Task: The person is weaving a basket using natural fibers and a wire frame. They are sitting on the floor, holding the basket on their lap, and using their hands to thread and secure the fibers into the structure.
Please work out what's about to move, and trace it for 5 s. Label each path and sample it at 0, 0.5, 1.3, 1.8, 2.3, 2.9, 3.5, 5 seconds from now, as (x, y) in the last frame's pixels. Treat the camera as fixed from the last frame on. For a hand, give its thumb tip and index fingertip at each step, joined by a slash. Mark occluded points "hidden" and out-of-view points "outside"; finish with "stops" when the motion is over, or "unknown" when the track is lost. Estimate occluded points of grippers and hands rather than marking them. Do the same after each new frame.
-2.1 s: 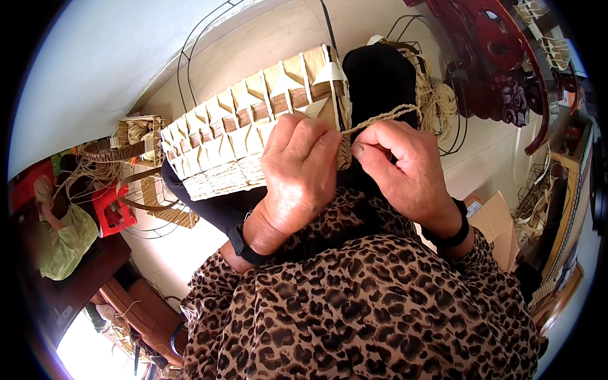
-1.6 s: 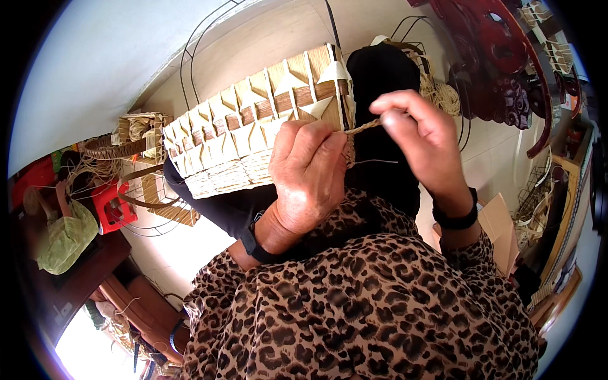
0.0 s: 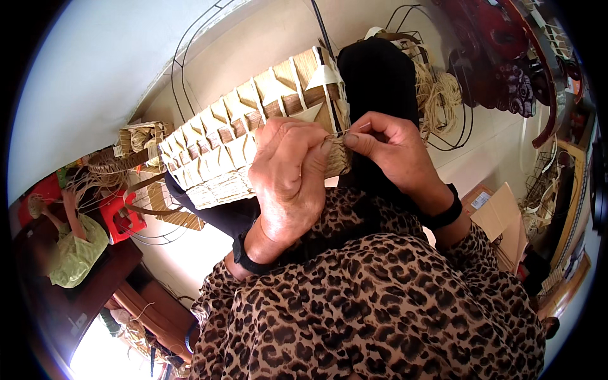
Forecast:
woven wire-frame basket: (255, 129) (256, 121) (254, 127) (257, 126) (257, 124) (259, 122) (260, 124) (296, 122)
braided fiber cord: (338, 138) (326, 138) (322, 148) (322, 149) (323, 147) (322, 145) (322, 148) (374, 142)
left hand: (329, 135)/(331, 128) (309, 126)/(314, 117) (294, 164)/(316, 144) (296, 166)/(316, 146) (311, 144)/(324, 134) (299, 146)/(297, 145) (304, 140)/(303, 142) (299, 163)/(289, 143)
right hand: (350, 132)/(352, 132) (338, 129)/(341, 131) (338, 139)/(341, 140) (338, 142)/(340, 145) (337, 138)/(339, 138) (342, 139)/(342, 135) (342, 143)/(340, 135) (327, 39)/(335, 54)

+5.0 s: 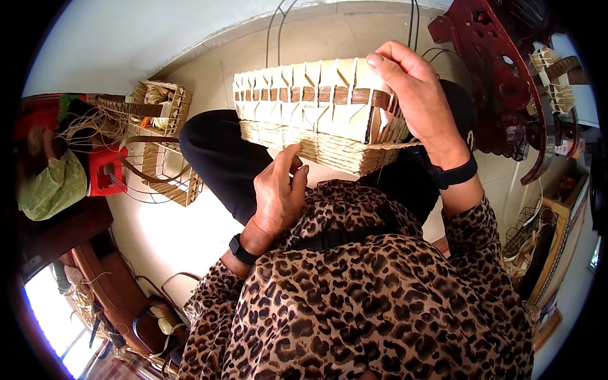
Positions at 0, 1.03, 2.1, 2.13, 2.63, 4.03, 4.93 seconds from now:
woven wire-frame basket: (321, 114) (353, 125) (356, 120) (358, 119) (360, 121) (354, 114) (355, 114)
braided fiber cord: (389, 146) (379, 154) (371, 148) (372, 147) (372, 150) (351, 152) (345, 173)
left hand: (306, 158)/(304, 135) (347, 154)/(345, 146) (326, 130)/(328, 137) (325, 130)/(327, 136) (330, 132)/(333, 136) (324, 131)/(326, 135) (327, 134)/(328, 139)
right hand: (377, 49)/(376, 65) (365, 59)/(373, 64) (401, 89)/(385, 50) (423, 85)/(401, 52) (388, 34)/(380, 36) (376, 151)/(378, 143) (368, 203)/(350, 169)

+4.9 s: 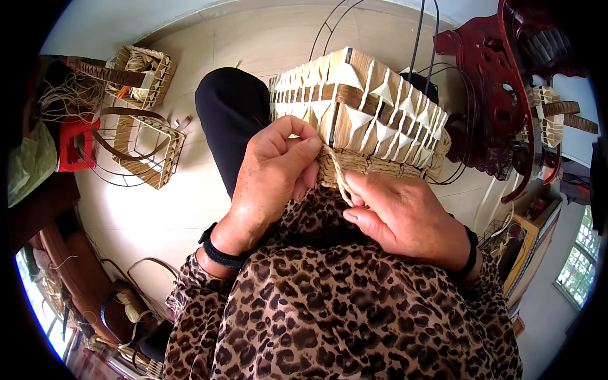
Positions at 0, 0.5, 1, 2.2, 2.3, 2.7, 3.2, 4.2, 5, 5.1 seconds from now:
braided fiber cord: (339, 175) (326, 172) (323, 172) (342, 168) (342, 168) (335, 167) (328, 174) (337, 170) (347, 166) (347, 167)
left hand: (324, 130)/(324, 136) (312, 125)/(314, 132) (311, 137)/(312, 141) (318, 140)/(318, 132) (322, 142)/(323, 135) (316, 139)/(321, 144) (309, 142)/(315, 144) (313, 135)/(320, 133) (326, 132)/(332, 129) (328, 134)/(333, 131)
right hand: (358, 206)/(346, 170) (356, 181)/(342, 160) (355, 173)/(348, 150) (368, 175)/(362, 150) (367, 175)/(362, 150) (364, 179)/(357, 148) (356, 183)/(350, 155) (368, 175)/(357, 149) (374, 170)/(373, 146) (373, 168)/(375, 146)

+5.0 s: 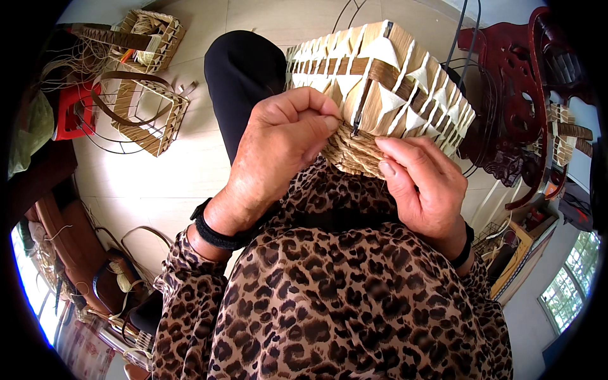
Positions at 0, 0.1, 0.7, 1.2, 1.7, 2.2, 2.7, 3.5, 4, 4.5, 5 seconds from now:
braided fiber cord: (359, 148) (359, 148) (359, 152) (368, 152) (372, 151) (373, 149) (374, 127) (374, 125) (374, 128) (377, 126) (381, 130)
left hand: (340, 110)/(346, 108) (342, 112)/(348, 109) (345, 120)/(351, 117) (343, 129)/(350, 115) (347, 137)/(360, 116) (351, 137)/(359, 121) (348, 132)/(358, 117) (352, 120)/(355, 108) (359, 123)/(361, 109) (363, 123)/(363, 109) (369, 122)/(370, 111)
right hand: (386, 156)/(389, 130) (386, 154)/(391, 131) (383, 144)/(391, 135) (397, 140)/(404, 139) (401, 142)/(409, 141) (400, 155)/(408, 130) (407, 113)/(414, 109) (409, 126)/(405, 121) (392, 146)/(392, 132) (393, 147)/(399, 133) (391, 154)/(399, 142)

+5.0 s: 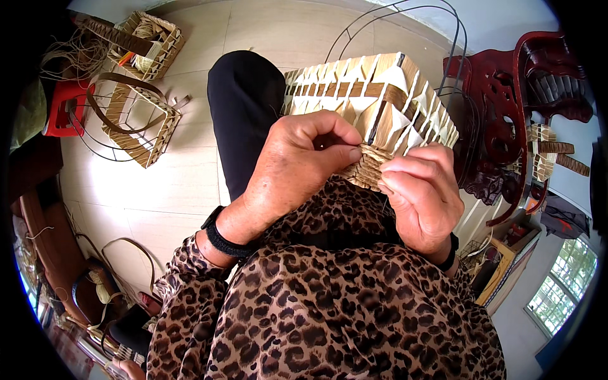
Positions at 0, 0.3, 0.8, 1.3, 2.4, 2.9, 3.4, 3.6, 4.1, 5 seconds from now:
braided fiber cord: (374, 154) (377, 152) (381, 151) (386, 154) (387, 160) (391, 160) (387, 166) (384, 173) (386, 160) (371, 161)
left hand: (362, 145)/(364, 135) (362, 146)/(361, 133) (367, 147)/(365, 134) (374, 146)/(373, 135) (369, 156)/(376, 144) (369, 158)/(373, 146) (369, 157)/(370, 143) (368, 157)/(367, 142) (367, 150)/(366, 136) (363, 160)/(364, 142)
right hand: (383, 176)/(392, 165) (388, 175)/(394, 165) (396, 165)/(404, 153) (398, 165)/(407, 155) (402, 163)/(410, 154) (421, 152)/(413, 146) (405, 178)/(406, 169) (402, 201)/(404, 188) (405, 178)/(409, 173) (390, 158)/(401, 164)

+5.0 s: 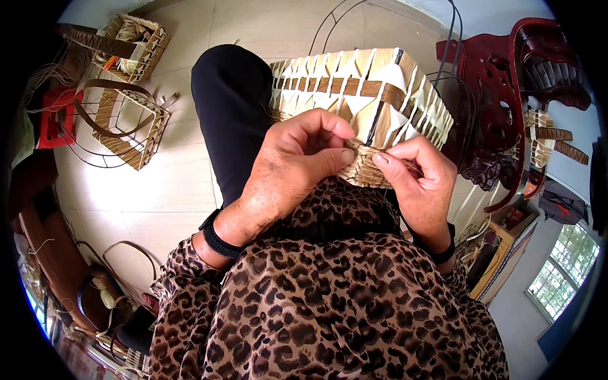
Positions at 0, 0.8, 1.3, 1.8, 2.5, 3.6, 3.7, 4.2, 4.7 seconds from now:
braided fiber cord: (365, 150) (358, 151) (351, 142) (358, 145) (367, 148) (381, 155) (381, 155) (381, 153) (384, 149)
left hand: (356, 150)/(357, 131) (344, 152)/(350, 136) (341, 141)/(347, 124) (366, 144)/(378, 135) (347, 124)/(349, 40) (364, 133)/(397, 51) (365, 134)/(397, 52) (363, 135)/(401, 58) (368, 139)/(399, 63)
right hand: (384, 147)/(396, 152) (371, 148)/(384, 148) (364, 142)/(375, 141) (358, 143)/(367, 137) (384, 146)/(390, 148) (394, 154)/(401, 150) (395, 155)/(401, 151) (395, 153)/(405, 150) (400, 148)/(410, 146)

